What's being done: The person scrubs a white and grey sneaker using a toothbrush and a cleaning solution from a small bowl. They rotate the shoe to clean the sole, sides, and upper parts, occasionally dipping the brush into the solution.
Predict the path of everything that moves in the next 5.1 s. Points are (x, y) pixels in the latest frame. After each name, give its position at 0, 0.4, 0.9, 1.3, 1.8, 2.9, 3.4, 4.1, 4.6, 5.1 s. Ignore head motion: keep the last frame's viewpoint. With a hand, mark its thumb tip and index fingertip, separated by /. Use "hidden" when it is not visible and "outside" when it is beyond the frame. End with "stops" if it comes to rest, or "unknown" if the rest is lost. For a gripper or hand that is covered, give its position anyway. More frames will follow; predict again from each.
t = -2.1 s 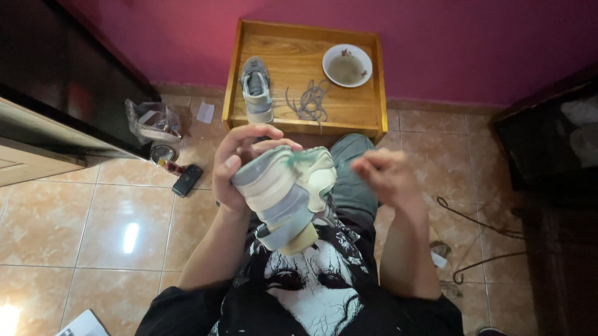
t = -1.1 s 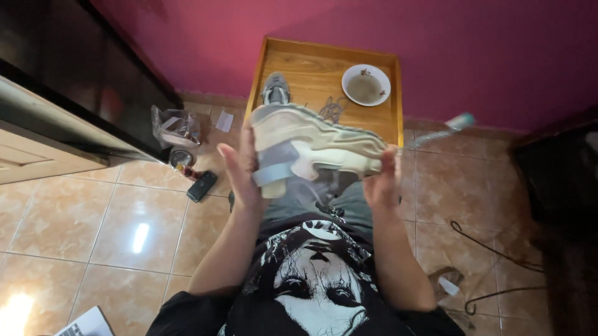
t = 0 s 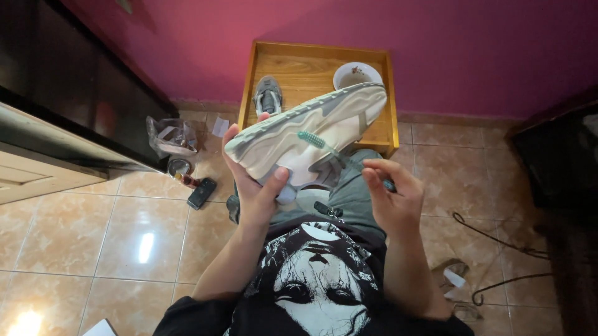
white and grey sneaker: (306, 140) (316, 144) (311, 139) (311, 141) (318, 144) (312, 143) (312, 141) (305, 139) stops
teal toothbrush: (344, 161) (336, 171) (334, 177) (354, 155) (313, 189) (319, 173) (341, 150) (351, 146) (347, 152) (345, 155)
left hand: (288, 170)/(232, 123) (306, 171)/(250, 125) (302, 171)/(241, 129) (304, 172)/(242, 129) (311, 177)/(251, 133) (306, 176)/(245, 134) (304, 164)/(248, 130) (309, 163)/(247, 127) (311, 166)/(253, 130) (311, 169)/(249, 129)
right hand: (364, 170)/(366, 163) (352, 179)/(354, 173) (351, 188)/(352, 182) (376, 170)/(376, 168) (335, 195)/(335, 190) (345, 185)/(344, 181) (357, 165)/(356, 163) (368, 163)/(368, 159) (361, 167)/(362, 164) (365, 172)/(364, 168)

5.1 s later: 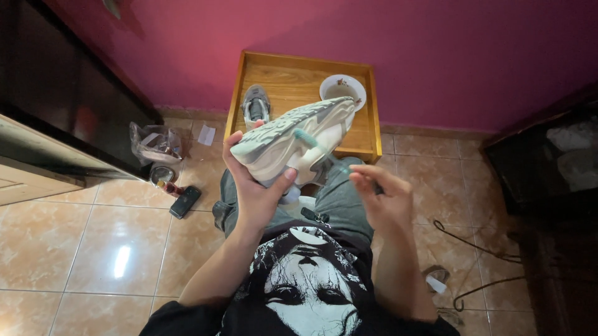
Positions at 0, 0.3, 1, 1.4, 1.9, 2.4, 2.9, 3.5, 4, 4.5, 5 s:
white and grey sneaker: (294, 145) (294, 143) (297, 144) (300, 146) (298, 141) (298, 142) (295, 141) (293, 141) (292, 140) (292, 138) (287, 127)
teal toothbrush: (333, 159) (337, 161) (326, 161) (341, 146) (320, 161) (317, 171) (341, 147) (334, 159) (341, 156) (358, 144) (337, 142)
left hand: (300, 171)/(240, 131) (299, 170)/(239, 130) (297, 172)/(241, 131) (302, 176)/(244, 134) (297, 170)/(240, 132) (298, 169)/(241, 132) (296, 171)/(237, 133) (295, 171)/(236, 133) (294, 170)/(233, 133) (294, 168)/(236, 127) (287, 154)/(236, 122)
right hand: (351, 175)/(351, 171) (356, 175)/(353, 173) (342, 174)/(341, 173) (362, 166)/(361, 163) (337, 177)/(338, 173) (337, 179)/(338, 176) (358, 165)/(358, 164) (349, 174)/(349, 173) (361, 172)/(361, 169) (376, 162)/(378, 160) (355, 154)/(357, 154)

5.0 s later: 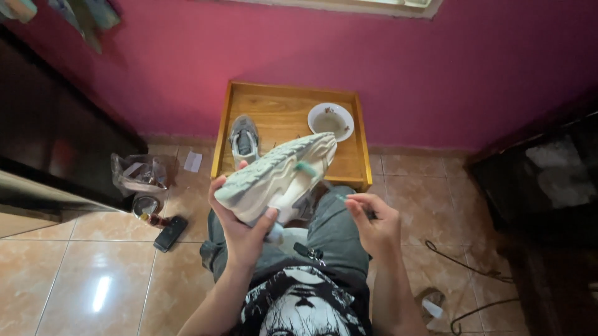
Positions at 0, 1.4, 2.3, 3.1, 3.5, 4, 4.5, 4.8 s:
white and grey sneaker: (278, 179) (275, 149) (284, 132) (281, 139) (285, 145) (288, 156) (291, 183) (294, 181)
teal toothbrush: (329, 186) (316, 158) (315, 145) (320, 147) (321, 155) (317, 161) (325, 181) (328, 184)
left hand: (279, 208)/(223, 176) (271, 172)/(237, 151) (279, 152)/(246, 131) (276, 160)/(240, 140) (281, 168)/(243, 146) (281, 180)/(246, 155) (283, 206)/(247, 180) (291, 201)/(246, 174)
right hand: (347, 199)/(349, 198) (334, 173)/(334, 175) (334, 162)/(333, 160) (338, 164)/(338, 163) (339, 174)/(337, 173) (336, 183)/(333, 177) (344, 204)/(342, 200) (347, 202)/(346, 200)

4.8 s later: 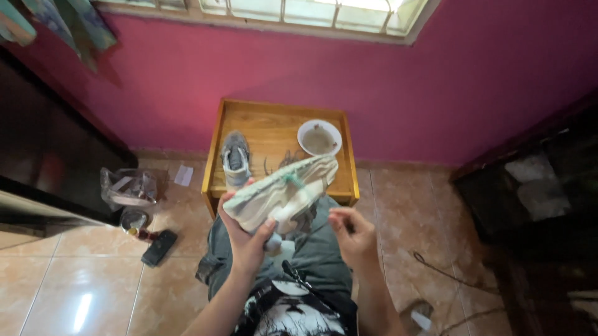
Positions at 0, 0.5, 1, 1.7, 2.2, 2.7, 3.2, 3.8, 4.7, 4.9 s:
white and grey sneaker: (281, 197) (282, 192) (268, 197) (270, 199) stops
teal toothbrush: (314, 199) (311, 201) (309, 217) (316, 199) (319, 196) (332, 194) (341, 192) (329, 205) (330, 197) (335, 196)
left hand: (278, 216)/(235, 190) (271, 216)/(226, 190) (266, 225)/(215, 196) (272, 241)/(213, 207) (267, 240)/(212, 208) (259, 235)/(207, 204) (260, 237)/(208, 203) (255, 239)/(205, 204) (266, 241)/(209, 208) (265, 240)/(209, 208)
right hand: (332, 216)/(331, 214) (330, 220)/(329, 213) (325, 234)/(324, 226) (339, 225)/(336, 216) (340, 222)/(339, 212) (349, 218)/(348, 209) (353, 218)/(355, 208) (343, 228)/(343, 218) (344, 223)/(343, 214) (349, 219)/(350, 211)

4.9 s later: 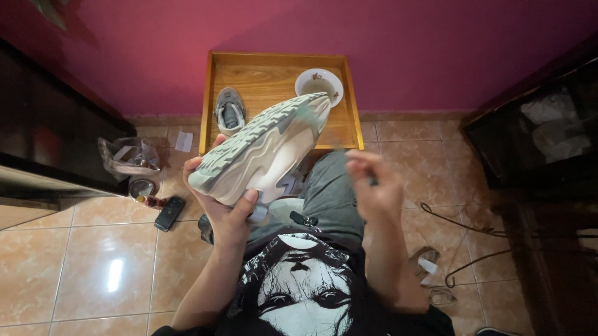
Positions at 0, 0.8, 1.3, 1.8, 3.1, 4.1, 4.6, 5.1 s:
white and grey sneaker: (262, 151) (258, 149) (256, 150) (253, 150) (250, 150) (255, 126) (248, 126) (249, 136)
teal toothbrush: (335, 142) (323, 158) (344, 130) (345, 130) (325, 145) (308, 129) (286, 130) (286, 135)
left hand: (260, 189)/(197, 159) (252, 189)/(190, 159) (247, 195)/(182, 162) (246, 195)/(179, 163) (241, 199)/(176, 171) (250, 151)/(214, 135) (245, 149)/(208, 134) (242, 153)/(211, 142)
right hand: (350, 166)/(351, 157) (343, 174)/(341, 171) (360, 159)/(362, 149) (361, 158)/(362, 147) (344, 166)/(345, 157) (321, 149)/(319, 144) (302, 146)/(296, 136) (303, 152)/(296, 142)

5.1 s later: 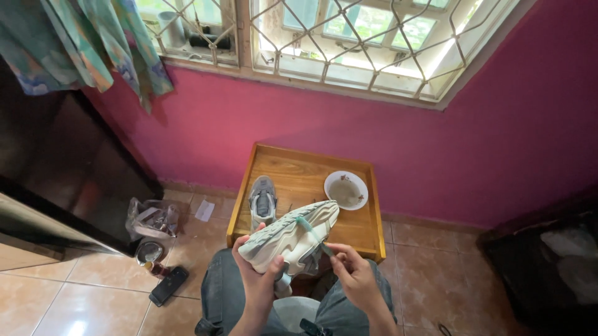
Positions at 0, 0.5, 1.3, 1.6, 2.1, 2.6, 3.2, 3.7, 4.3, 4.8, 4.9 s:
white and grey sneaker: (289, 239) (298, 243) (302, 252) (304, 256) (306, 259) (308, 263) (310, 264) (307, 263) (302, 254) stops
teal toothbrush: (318, 239) (332, 245) (330, 247) (336, 245) (338, 243) (336, 242) (339, 255) (334, 251) (325, 245) (335, 248) (344, 243)
left hand: (280, 256)/(252, 239) (286, 256)/(262, 237) (288, 269)/(262, 249) (291, 273)/(263, 252) (294, 278)/(264, 254) (298, 281)/(266, 257) (297, 285)/(266, 258) (297, 283)/(264, 257) (300, 271)/(256, 245) (298, 269)/(256, 243) (299, 268)/(256, 240)
right hand: (332, 259)/(327, 247) (346, 265)/(340, 253) (347, 276)/(341, 261) (352, 276)/(347, 261) (357, 274)/(352, 260) (353, 276)/(349, 261) (356, 287)/(352, 273) (352, 283)/(347, 267) (340, 279)/(337, 263) (353, 276)/(348, 264) (358, 271)/(354, 259)

